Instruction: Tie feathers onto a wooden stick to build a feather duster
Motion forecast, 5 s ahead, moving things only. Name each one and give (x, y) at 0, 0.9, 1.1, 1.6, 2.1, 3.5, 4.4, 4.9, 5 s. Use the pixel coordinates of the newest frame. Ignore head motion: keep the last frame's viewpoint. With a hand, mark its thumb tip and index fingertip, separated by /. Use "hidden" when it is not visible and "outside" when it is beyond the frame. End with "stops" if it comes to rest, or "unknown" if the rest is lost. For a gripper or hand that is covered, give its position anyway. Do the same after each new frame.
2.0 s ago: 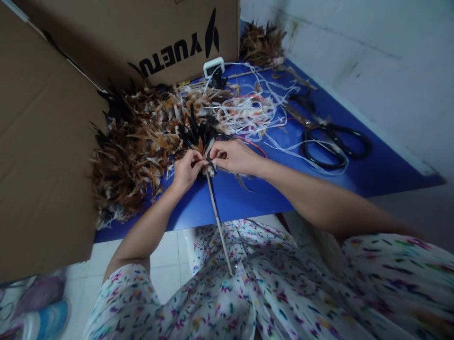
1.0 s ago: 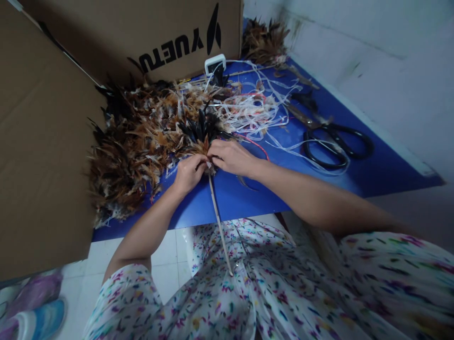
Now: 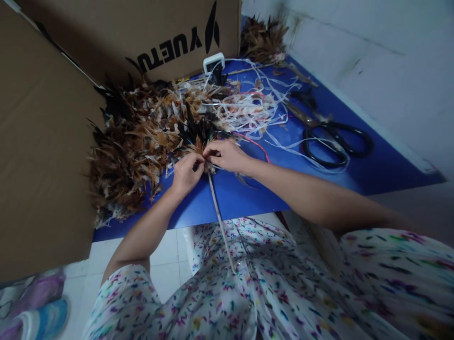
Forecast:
feather duster on a wooden stick: (206, 161) (206, 159) (206, 160) (206, 159) (209, 161) (207, 140) (178, 136) (165, 133) (164, 133)
left hand: (202, 163)/(204, 163) (204, 160)/(204, 162) (204, 160)/(204, 162) (204, 162)/(201, 164) (202, 168)/(206, 166) (211, 139)/(213, 149) (180, 135)/(188, 136) (166, 128)/(173, 136) (163, 129)/(171, 136)
right hand: (210, 158)/(204, 159) (208, 157)/(204, 159) (209, 158)/(206, 159) (213, 157)/(211, 159) (218, 157)/(217, 160) (210, 151)/(211, 144) (246, 133)/(247, 132) (252, 125)/(251, 126) (252, 122)/(250, 119)

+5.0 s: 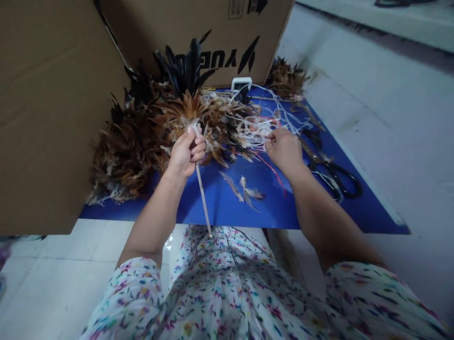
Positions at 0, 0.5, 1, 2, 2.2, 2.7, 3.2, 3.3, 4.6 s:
feather duster on a wooden stick: (194, 127) (188, 127) (192, 129) (208, 138) (209, 138) (210, 142) (215, 143) (216, 142) (221, 142)
small brown feather tuft: hidden hidden (226, 123) (229, 149) (231, 145) (217, 134) hidden hidden hidden
left hand: (194, 124)/(200, 132) (190, 122)/(195, 131) (194, 127)/(197, 135) (210, 138)/(217, 140) (213, 137)/(215, 142) (214, 140)/(213, 149) (215, 139)/(216, 150) (217, 140)/(217, 150) (227, 146)/(222, 149)
right hand: (269, 142)/(266, 139) (207, 149)/(213, 146) (227, 131)/(228, 125) (236, 159)/(236, 152) (237, 151)/(242, 148) (210, 144)/(218, 145) (216, 147)/(221, 149) (217, 147)/(222, 149) (219, 143)/(226, 147)

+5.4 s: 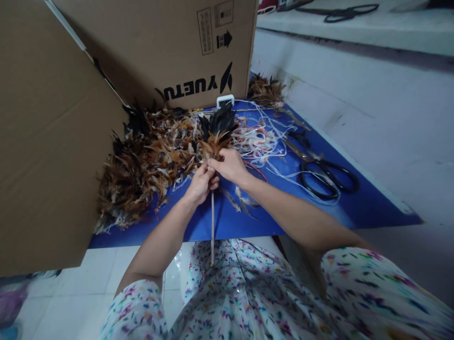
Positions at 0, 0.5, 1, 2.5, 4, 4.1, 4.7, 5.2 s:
feather duster on a wooden stick: (212, 160) (207, 158) (172, 147) (176, 154) (182, 155) (183, 155) (185, 155) (196, 160)
small brown feather tuft: hidden hidden hidden hidden (215, 146) (215, 146) (212, 145) (205, 157)
left hand: (221, 165)/(213, 169) (212, 162)/(208, 167) (176, 146)/(178, 145) (179, 154)/(183, 150) (184, 157)/(189, 153) (184, 157)/(189, 153) (188, 159)/(191, 156) (197, 162)/(197, 165)
right hand: (211, 161)/(217, 165) (207, 151)/(216, 163) (211, 164)/(207, 164) (227, 153)/(220, 148) (216, 150)/(220, 141) (216, 151)/(218, 141) (213, 151)/(220, 145) (203, 160)/(207, 158)

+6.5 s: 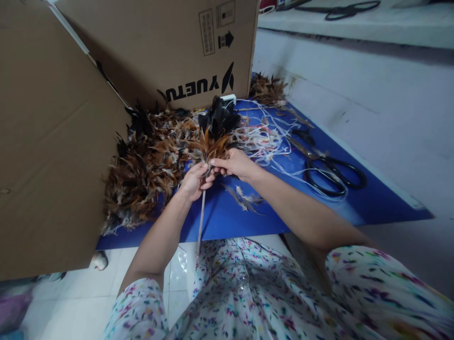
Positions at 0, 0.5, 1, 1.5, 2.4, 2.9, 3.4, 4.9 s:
feather duster on a wooden stick: (209, 161) (211, 161) (213, 163) (214, 164) (210, 161) (174, 155) (176, 157) (179, 157)
small brown feather tuft: hidden hidden hidden hidden hidden hidden (219, 153) (191, 139)
left hand: (213, 164)/(212, 167) (216, 167)/(212, 169) (217, 168)/(213, 168) (221, 170)/(217, 174) (217, 164)/(213, 173) (182, 150)/(182, 158) (183, 152)/(183, 160) (185, 148)/(189, 157)
right hand: (206, 164)/(214, 167) (210, 163)/(213, 163) (211, 163)/(216, 162) (210, 165)/(218, 164) (204, 162)/(215, 164) (226, 156)/(221, 155) (223, 152)/(223, 152) (195, 148)/(196, 148)

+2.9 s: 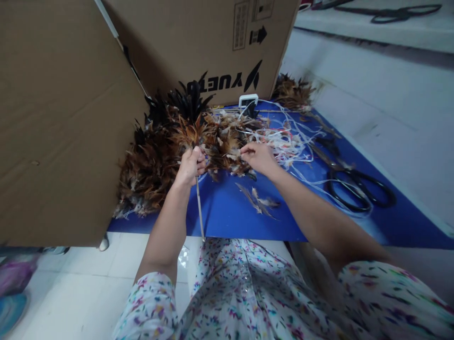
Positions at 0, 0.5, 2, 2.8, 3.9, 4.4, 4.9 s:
feather duster on a wooden stick: (194, 147) (195, 150) (199, 150) (205, 149) (207, 150) (207, 149) (224, 152)
small brown feather tuft: hidden (237, 151) (214, 133) (212, 139) hidden hidden hidden
left hand: (202, 143)/(201, 152) (202, 145)/(202, 154) (207, 142)/(208, 151) (211, 143)/(207, 157) (216, 147)/(211, 159) (217, 149)/(210, 159) (229, 159)/(223, 168)
right hand: (244, 155)/(239, 154) (241, 151)/(240, 151) (217, 143)/(217, 143) (213, 151)/(213, 154) (216, 153)/(213, 152) (213, 151)/(215, 153) (215, 153)/(222, 154)

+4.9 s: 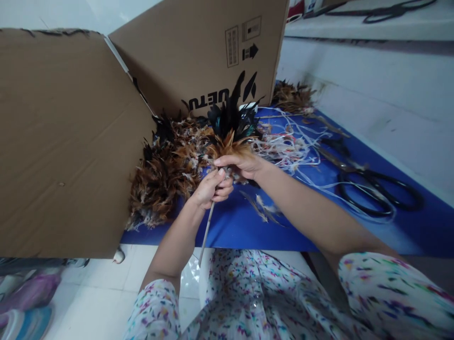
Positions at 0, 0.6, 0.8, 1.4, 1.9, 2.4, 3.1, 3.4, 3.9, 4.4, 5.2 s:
feather duster on a wooden stick: (223, 163) (227, 163) (228, 162) (224, 166) (221, 167) (211, 162) (205, 161) (206, 161) (205, 160) (206, 161) (210, 162)
left hand: (227, 169)/(224, 178) (223, 162)/(235, 173) (221, 158)/(233, 170) (234, 168)/(229, 178) (227, 166)/(225, 175) (214, 158)/(215, 167) (208, 157)/(210, 165) (209, 157)/(210, 165) (209, 157)/(210, 166) (210, 157)/(210, 166) (213, 159)/(214, 166)
right hand: (214, 165)/(222, 165) (215, 158)/(222, 162) (217, 159)/(220, 158) (218, 163)/(221, 162) (236, 142)/(241, 142) (258, 172)/(254, 171) (243, 165)/(248, 169) (255, 155)/(258, 157) (232, 167)/(236, 161) (241, 160)/(242, 161) (263, 151)/(258, 142)

